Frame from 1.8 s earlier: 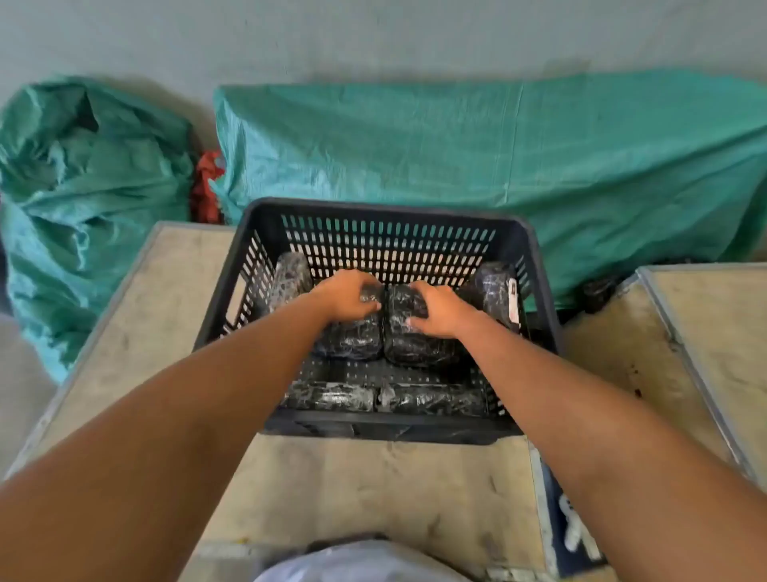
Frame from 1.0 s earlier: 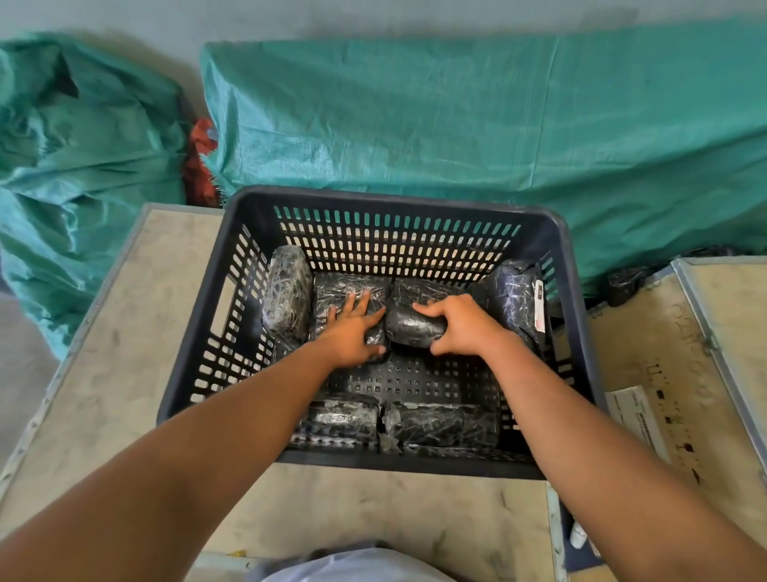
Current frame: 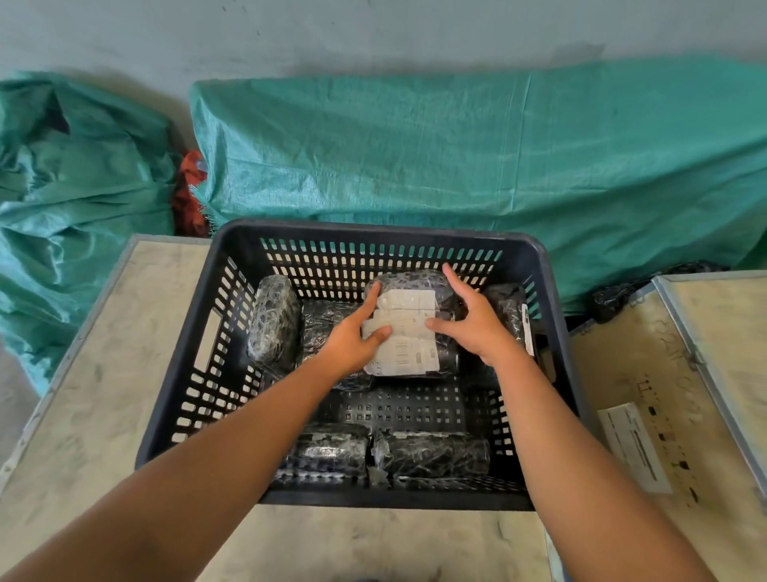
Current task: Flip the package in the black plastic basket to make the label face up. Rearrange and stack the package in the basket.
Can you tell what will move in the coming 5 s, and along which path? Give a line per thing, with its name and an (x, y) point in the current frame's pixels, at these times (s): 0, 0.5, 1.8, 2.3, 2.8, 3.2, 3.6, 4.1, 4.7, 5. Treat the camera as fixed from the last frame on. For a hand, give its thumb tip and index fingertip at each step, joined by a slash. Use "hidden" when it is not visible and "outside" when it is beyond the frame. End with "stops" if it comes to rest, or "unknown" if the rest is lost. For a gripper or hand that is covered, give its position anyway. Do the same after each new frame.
black plastic-wrapped package with white label: (411, 326) (416, 349) (415, 391) stops
black mailer package with long shipping label: (511, 317) (511, 317) (477, 350) (465, 307) (431, 320) (420, 336) (420, 339) (423, 350) (470, 474) (470, 474)
black bubble-wrapped package with handwritten label: (433, 455) (433, 455) (433, 455) (433, 455) (433, 455) (433, 455) (433, 455) (433, 455) (428, 444) (432, 428)
left hand: (392, 328)/(379, 280) (403, 380)/(393, 315) (427, 357)/(427, 304) (444, 344)/(432, 271) (386, 288)/(382, 228) (393, 306)/(408, 282) (406, 357)/(395, 300) (406, 355)/(398, 302) (394, 459)/(421, 418) (396, 442)/(419, 390)
right hand: (424, 324)/(440, 264) (432, 374)/(429, 304) (464, 339)/(479, 297) (472, 271)/(478, 256) (441, 331)/(466, 266) (425, 346)/(446, 292) (430, 348)/(444, 302) (450, 341)/(454, 297) (457, 458)/(448, 440) (457, 441)/(445, 408)

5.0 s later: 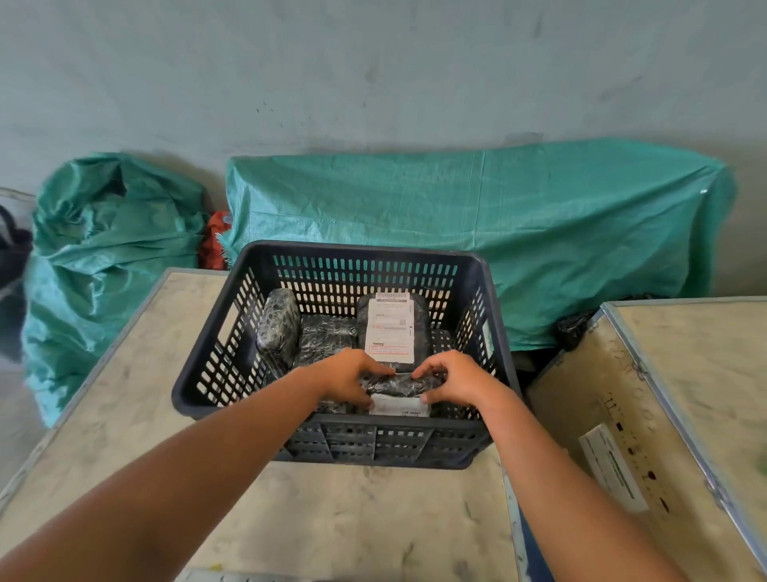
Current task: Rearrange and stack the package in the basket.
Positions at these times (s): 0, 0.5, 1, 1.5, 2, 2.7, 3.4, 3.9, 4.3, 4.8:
black bubble-wrapped package with handwritten label: (399, 394) (392, 354) (403, 295) (396, 306) (391, 302) (302, 285) stops
black plastic-wrapped package with white label: (326, 343) (326, 343) (326, 343) (326, 343) (326, 343) (321, 347) (320, 344) (309, 336) (310, 313) (310, 293)
left hand: (370, 406)/(391, 369) (360, 346)/(363, 313) (388, 322)/(376, 260) (384, 343)/(381, 301) (384, 338)/(379, 300) (241, 312)/(238, 280) (225, 326)/(227, 290) (224, 326)/(229, 291) (259, 305)/(266, 269) (287, 286)/(302, 262)
right hand: (419, 404)/(410, 379) (407, 369)/(403, 344) (417, 308)/(416, 287) (398, 349)/(424, 291) (397, 348)/(422, 296) (311, 369)/(306, 326) (320, 374)/(305, 336) (313, 324)/(298, 299) (332, 287)/(315, 263) (340, 263)/(348, 237)

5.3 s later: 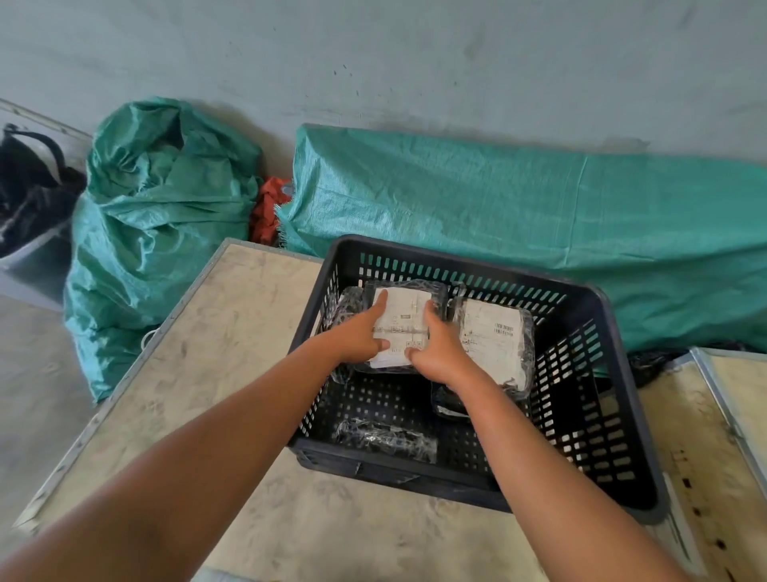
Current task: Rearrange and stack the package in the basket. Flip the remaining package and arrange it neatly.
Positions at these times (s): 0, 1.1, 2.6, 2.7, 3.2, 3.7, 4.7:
black plastic-wrapped package with white label: (401, 326) (405, 339) (398, 356) (395, 355) (392, 380) stops
black bubble-wrapped package with barcode label: (348, 310) (348, 310) (348, 310) (348, 310) (340, 325) (344, 338) (402, 321)
left hand: (388, 345)/(384, 288) (387, 370)/(388, 305) (393, 353)/(391, 313) (387, 332)/(387, 292) (317, 352)/(308, 300) (310, 350)/(307, 297) (373, 310)/(386, 276)
right hand: (406, 351)/(429, 298) (402, 374)/(425, 318) (404, 376)/(408, 354) (397, 362)/(400, 343) (322, 340)/(338, 314) (362, 335)/(362, 308) (450, 284)/(452, 244)

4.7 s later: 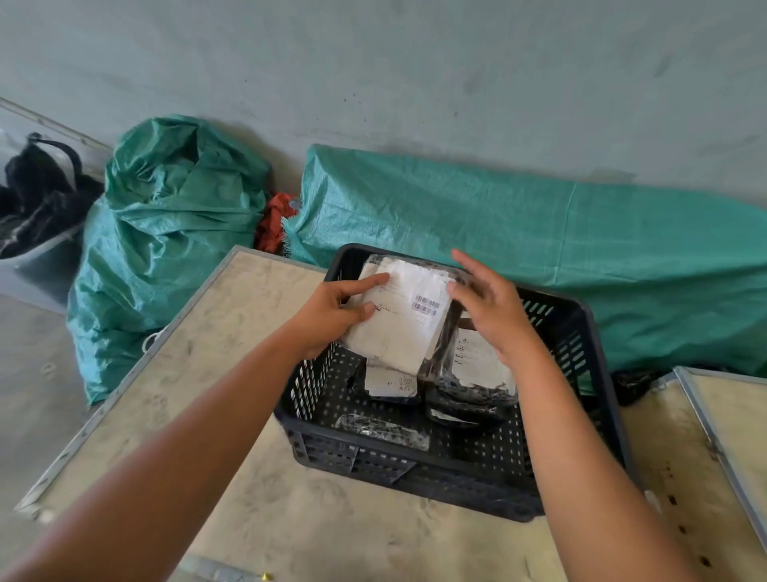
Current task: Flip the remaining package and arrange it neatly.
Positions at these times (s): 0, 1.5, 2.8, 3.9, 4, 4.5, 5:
black bubble-wrapped package with barcode label: (401, 316) (397, 339) (408, 363) stops
black bubble-wrapped package with barcode label: (382, 431) (382, 431) (391, 416) (418, 340) (418, 339) (409, 318) (401, 331)
left hand: (374, 309)/(388, 279) (379, 384)/(374, 324) (355, 424)/(384, 380) (387, 339)/(396, 295) (387, 336)/(394, 293) (385, 314)/(388, 282) (384, 339)/(383, 304)
right hand: (445, 287)/(448, 252) (406, 360)/(416, 328) (408, 433)/(401, 409) (423, 366)/(461, 306) (413, 371)/(449, 308) (398, 342)/(434, 289) (391, 353)/(424, 308)

